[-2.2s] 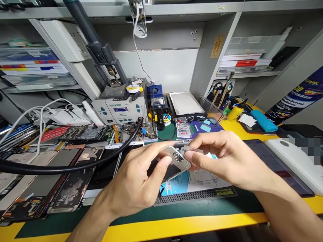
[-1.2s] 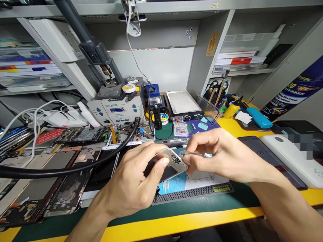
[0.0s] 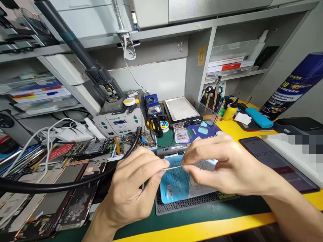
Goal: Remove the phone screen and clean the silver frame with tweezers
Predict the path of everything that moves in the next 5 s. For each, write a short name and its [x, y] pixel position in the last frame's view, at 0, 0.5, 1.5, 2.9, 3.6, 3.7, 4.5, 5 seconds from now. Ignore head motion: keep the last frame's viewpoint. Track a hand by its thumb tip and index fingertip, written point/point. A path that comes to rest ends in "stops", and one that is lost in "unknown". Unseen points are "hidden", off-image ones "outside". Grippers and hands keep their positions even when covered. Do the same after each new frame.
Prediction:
phone screen with silver frame: [166, 169] [168, 165] [168, 162] [160, 174] [159, 174] [159, 174] [159, 173] [159, 171]
small thin pry blade: [181, 166] [181, 167] hidden [167, 166] [167, 167] [167, 167] [165, 166] [166, 163]
left hand: [158, 171]/[170, 167] [156, 170]/[173, 166] [157, 167]/[168, 157] [154, 156]/[158, 158] [153, 156]/[156, 160] stops
right hand: [190, 170]/[190, 175] [190, 172]/[183, 172] [186, 168]/[184, 171] [164, 173]/[177, 181] [163, 176]/[177, 181] [163, 174]/[177, 181] [161, 171]/[173, 180] [163, 164]/[175, 178]

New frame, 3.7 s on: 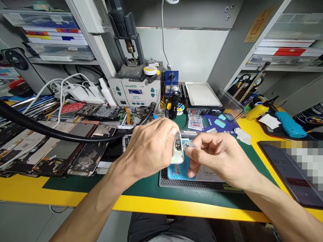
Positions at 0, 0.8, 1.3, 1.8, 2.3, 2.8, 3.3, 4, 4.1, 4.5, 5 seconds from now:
phone screen with silver frame: [176, 151] [176, 149] [177, 147] [171, 138] [166, 143] [182, 145] [191, 132] [192, 130] [192, 131] [189, 127] [191, 132]
small thin pry blade: [187, 145] [186, 144] [188, 142] [195, 127] [195, 126] [207, 123] [212, 128] [221, 138] [220, 139] [220, 138] hidden
left hand: [173, 131]/[175, 136] [173, 130]/[174, 137] [172, 129]/[175, 134] [163, 119]/[168, 122] [159, 115]/[164, 121] [170, 120]/[171, 120] [176, 138]/[195, 134] [171, 140]/[199, 140] [172, 141]/[200, 142] [173, 141]/[199, 145] [171, 140]/[186, 131]
right hand: [183, 151]/[196, 162] [182, 148]/[193, 160] [186, 141]/[195, 158] [192, 129]/[192, 142] [190, 133]/[188, 137] [194, 131]/[197, 137] [207, 136]/[212, 132] [211, 136]/[217, 132] [212, 137]/[217, 132] [212, 137]/[218, 131] [205, 133]/[210, 130]

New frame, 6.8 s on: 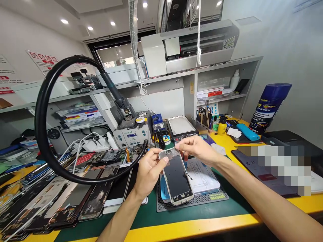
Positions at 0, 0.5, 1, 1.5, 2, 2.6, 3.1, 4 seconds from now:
phone screen with silver frame: [176, 176] [170, 155] [160, 153] [158, 160] [158, 157] [159, 161] [160, 169] [163, 176]
left hand: [169, 156]/[165, 154] [155, 159]/[150, 151] [156, 159]/[162, 157] [153, 158]/[159, 159] [160, 167]/[163, 157] [160, 164]/[161, 161] [151, 160]/[151, 157] [160, 164]/[163, 167]
right hand: [175, 146]/[178, 155] [182, 154]/[178, 153] [177, 163]/[167, 164] [173, 172]/[164, 172] [178, 174]/[166, 170] [174, 169]/[163, 166] [171, 162]/[168, 161] [166, 164]/[166, 165]

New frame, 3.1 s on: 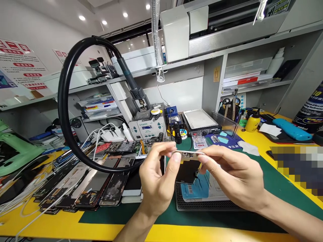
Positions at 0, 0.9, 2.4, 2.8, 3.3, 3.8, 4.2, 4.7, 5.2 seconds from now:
phone screen with silver frame: [188, 166] [192, 174] [177, 143] [180, 141] [175, 145] [180, 146] [135, 141] [38, 217] [114, 185]
left hand: [176, 154]/[175, 150] [186, 159]/[191, 163] [183, 146]/[175, 147] [178, 144]/[175, 144] [163, 138]/[163, 154] [184, 152]/[187, 149] [141, 152]/[153, 146] [47, 220]/[40, 215] [118, 182]/[104, 178]
right hand: [201, 158]/[198, 157] [195, 160]/[194, 161] [185, 164]/[186, 158] [186, 156]/[185, 161] [182, 164]/[188, 174] [189, 159]/[192, 163] [191, 156]/[182, 170] [194, 161]/[189, 161] [193, 161]/[187, 163]

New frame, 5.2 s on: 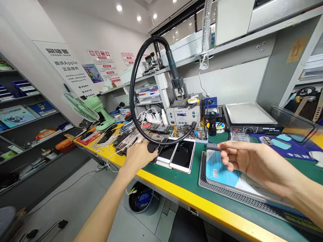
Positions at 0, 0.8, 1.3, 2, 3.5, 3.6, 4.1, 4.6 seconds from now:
left hand: [155, 149]/[147, 144] [142, 144]/[139, 142] [144, 145]/[141, 142] [144, 144]/[142, 141] unknown

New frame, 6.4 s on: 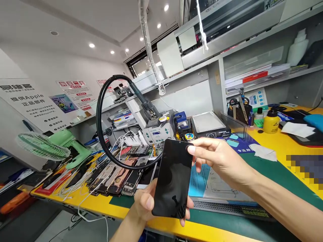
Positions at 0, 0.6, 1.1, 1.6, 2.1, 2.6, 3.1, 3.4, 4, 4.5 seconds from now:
black phone screen with gray back: [173, 179] [176, 173] [175, 174] [177, 177] [186, 156] [183, 148] [187, 148] [189, 145] [179, 145] [177, 145]
left hand: [153, 206]/[186, 187] [157, 197]/[190, 181] [152, 198]/[189, 193] [150, 205]/[189, 204] [177, 187]/[178, 162] [183, 172]/[166, 148] [174, 137]/[199, 144] [178, 136]/[202, 140] [168, 138]/[187, 139] [164, 138]/[183, 139]
right hand: [187, 149]/[188, 154] [191, 142]/[192, 155] [190, 152]/[186, 148] [192, 157]/[185, 155] [189, 143]/[190, 132] [184, 151]/[190, 158] [190, 144]/[200, 154] [192, 141]/[203, 152] [186, 147]/[190, 151] [186, 160]/[181, 152]

